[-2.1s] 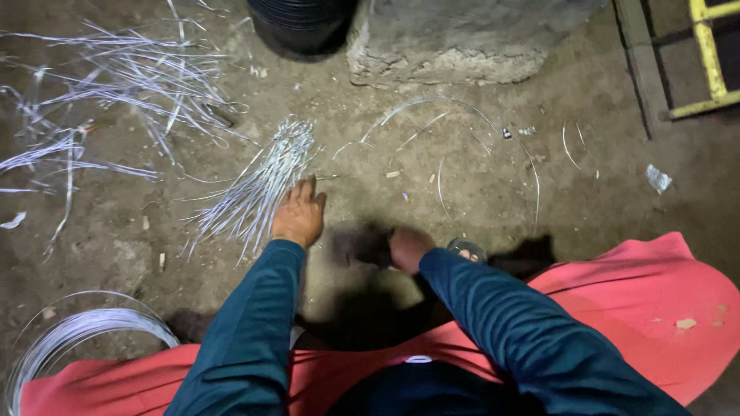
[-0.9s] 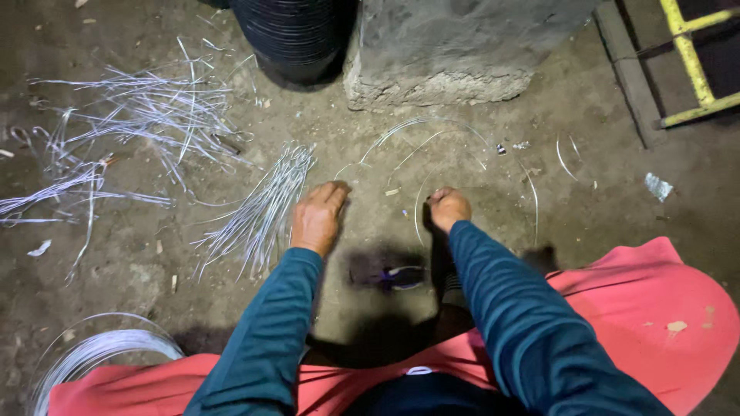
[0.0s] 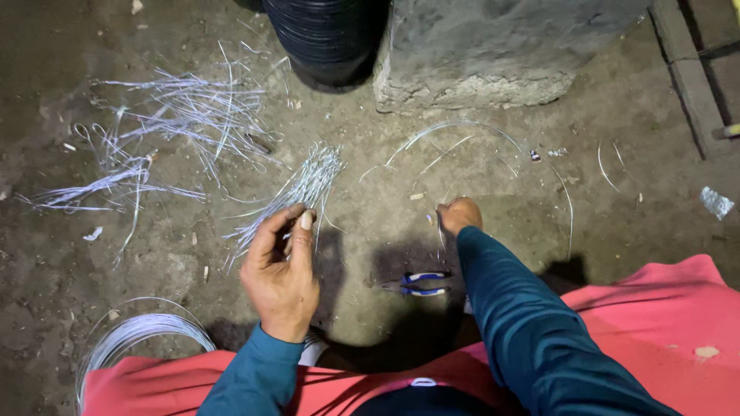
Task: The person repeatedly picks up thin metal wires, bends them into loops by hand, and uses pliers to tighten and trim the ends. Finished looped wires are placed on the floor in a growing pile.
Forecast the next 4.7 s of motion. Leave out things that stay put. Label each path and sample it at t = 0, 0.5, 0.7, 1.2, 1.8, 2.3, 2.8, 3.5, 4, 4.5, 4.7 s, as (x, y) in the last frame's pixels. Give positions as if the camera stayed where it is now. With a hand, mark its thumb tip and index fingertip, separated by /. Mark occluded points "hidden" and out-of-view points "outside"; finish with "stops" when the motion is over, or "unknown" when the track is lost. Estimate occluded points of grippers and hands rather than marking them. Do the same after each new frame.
long looped bunch of wire strands: hidden hidden hidden (274, 188) (276, 185) (275, 181) (276, 180) (286, 178) (312, 186) (362, 224) (374, 223)
short thin wire piece: (441, 229) (433, 219) (427, 224) (297, 324) outside outside outside outside outside hidden hidden
left hand: (307, 221)/(299, 208) (295, 209)/(295, 202) (287, 206)/(287, 195) (273, 183)/(281, 175) (265, 177)/(274, 164) (271, 177)/(277, 160) (271, 176)/(281, 165) (274, 175)/(288, 162) (301, 182)/(324, 180) (355, 213)/(374, 209) (364, 221)/(380, 207)
right hand: (441, 205)/(449, 210) (433, 204)/(443, 209) (430, 201)/(435, 199) (380, 213)/(379, 213) (376, 262)/(374, 256) (383, 261)/(381, 254) (384, 259)/(383, 251) (376, 267)/(379, 260) (361, 288)/(359, 280) (366, 234)/(365, 224) (375, 222)/(371, 222)

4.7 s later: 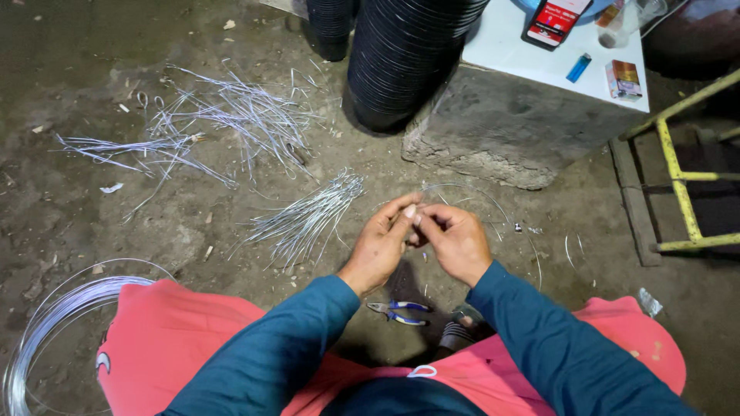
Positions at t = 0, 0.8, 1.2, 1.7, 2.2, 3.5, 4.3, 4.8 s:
long looped bunch of wire strands: (416, 217) (453, 210) (435, 191) (401, 179) (402, 180) (441, 206) (416, 221) (414, 226)
left hand: (412, 211)/(424, 206) (418, 249)/(432, 256) (406, 231)/(420, 235) (385, 213)/(400, 215) (384, 220)/(397, 221) (381, 239)/(391, 227) (416, 235)/(414, 215) (413, 232)/(416, 223)
right hand: (417, 216)/(412, 218) (493, 167)/(491, 168) (464, 186)/(481, 171) (383, 290)/(390, 267) (381, 296)/(387, 270) (516, 173)/(506, 172) (430, 216)/(425, 218) (424, 225)/(422, 230)

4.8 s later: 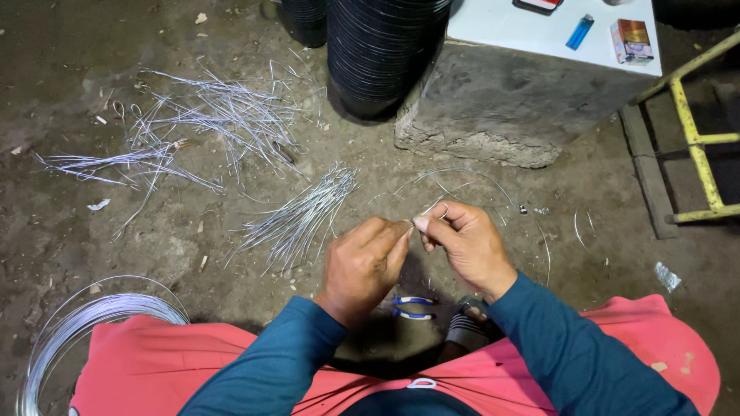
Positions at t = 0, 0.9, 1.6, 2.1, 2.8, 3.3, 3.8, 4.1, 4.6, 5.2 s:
long looped bunch of wire strands: (408, 226) (412, 233) (411, 236) (409, 234) (418, 240) (414, 240) (417, 247) (422, 256) (413, 231) (403, 226)
left hand: (406, 236)/(408, 227) (407, 243)/(410, 230) (407, 244)/(407, 234) (405, 244)/(404, 236) (413, 251)/(412, 240) (409, 249)/(409, 238) (414, 255)/(414, 250) (412, 259)/(423, 268) (406, 243)/(409, 240) (397, 236)/(397, 227)
right hand: (419, 223)/(418, 228) (427, 222)/(425, 230) (447, 204)/(440, 210) (448, 211)/(438, 220) (454, 215)/(443, 214) (434, 232)/(427, 212) (429, 242)/(426, 244) (437, 257)/(434, 252) (446, 226)/(453, 206) (421, 248)/(429, 236)

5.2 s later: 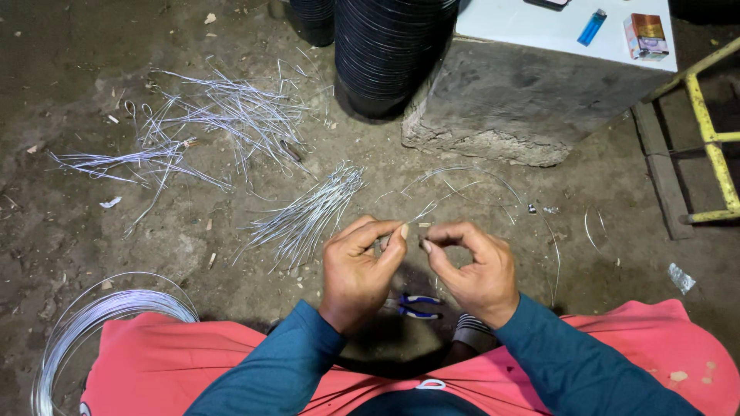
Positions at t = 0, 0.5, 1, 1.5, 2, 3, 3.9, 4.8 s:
long looped bunch of wire strands: (408, 223) (413, 233) (427, 262) (409, 232) (418, 243) (415, 244) (403, 236) (418, 257)
short thin wire piece: (425, 243) (415, 240) (434, 260) (411, 238) (423, 241) (418, 245) (405, 239) (421, 255)
left hand: (402, 233)/(401, 225) (410, 241)/(407, 235) (421, 272)/(425, 268) (403, 236)/(401, 231) (409, 251)/(410, 245) (407, 254)/(410, 246) (396, 242)/(397, 235) (409, 266)/(409, 260)
right hand: (427, 246)/(434, 233) (420, 251)/(420, 240) (439, 253)/(435, 254) (422, 243)/(413, 242) (429, 243)/(438, 235) (427, 247)/(433, 244) (416, 245)/(411, 248) (423, 249)/(426, 244)

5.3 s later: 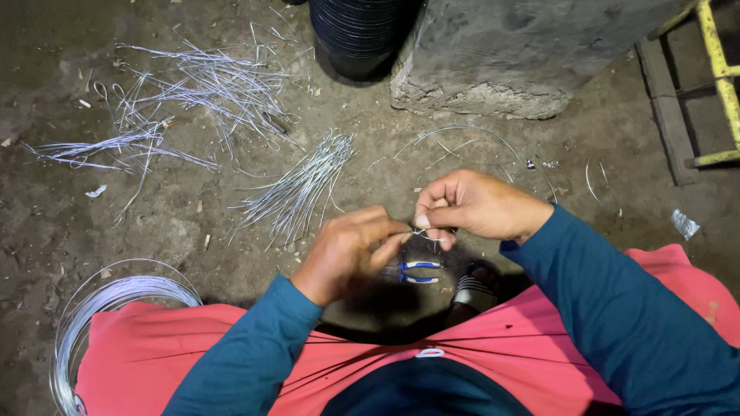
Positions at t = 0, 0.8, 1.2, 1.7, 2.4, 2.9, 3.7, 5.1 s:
long looped bunch of wire strands: (414, 232) (407, 219) (405, 224) (410, 236) (405, 224) (419, 242) (407, 228) (393, 225)
left hand: (402, 245)/(408, 232) (398, 232)/(400, 218) (396, 240)/(394, 228) (393, 255)/(400, 241) (402, 230)/(397, 232) (410, 257)/(409, 252) (400, 241)/(396, 235) (397, 227)/(387, 224)
right hand: (425, 222)/(426, 231) (416, 228)/(417, 212) (417, 227)/(417, 214) (423, 240)/(423, 243) (416, 232)/(414, 220) (427, 237)/(427, 247) (417, 232)/(419, 222) (429, 231)/(431, 224)

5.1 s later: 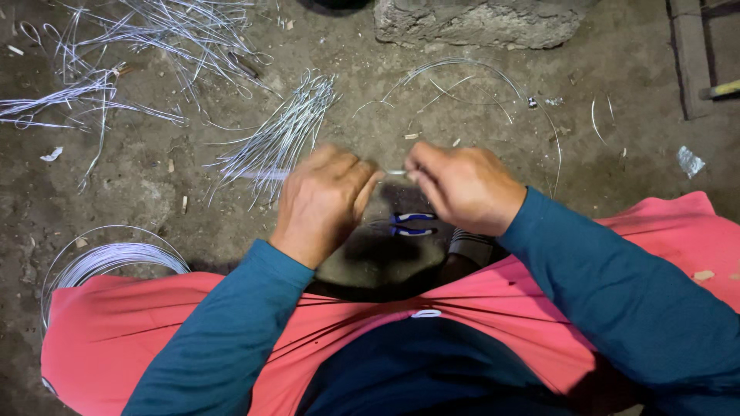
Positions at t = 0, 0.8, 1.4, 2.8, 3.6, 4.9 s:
blue and white handled pliers: (405, 224) (405, 224) (392, 226) (395, 171) (388, 175) (391, 178)
long looped bunch of wire strands: (376, 173) (407, 72) (422, 51) (398, 44) (384, 68) (397, 41)
left hand: (381, 176)/(369, 173) (387, 179)/(393, 168) (346, 160)/(345, 142) (339, 155)/(336, 146) (339, 156)/(343, 158) (338, 156)/(354, 162)
right hand: (417, 179)/(420, 170) (400, 160)/(382, 158) (403, 235)/(397, 211) (399, 196)/(404, 191) (392, 199)/(390, 182) (386, 197)/(390, 186)

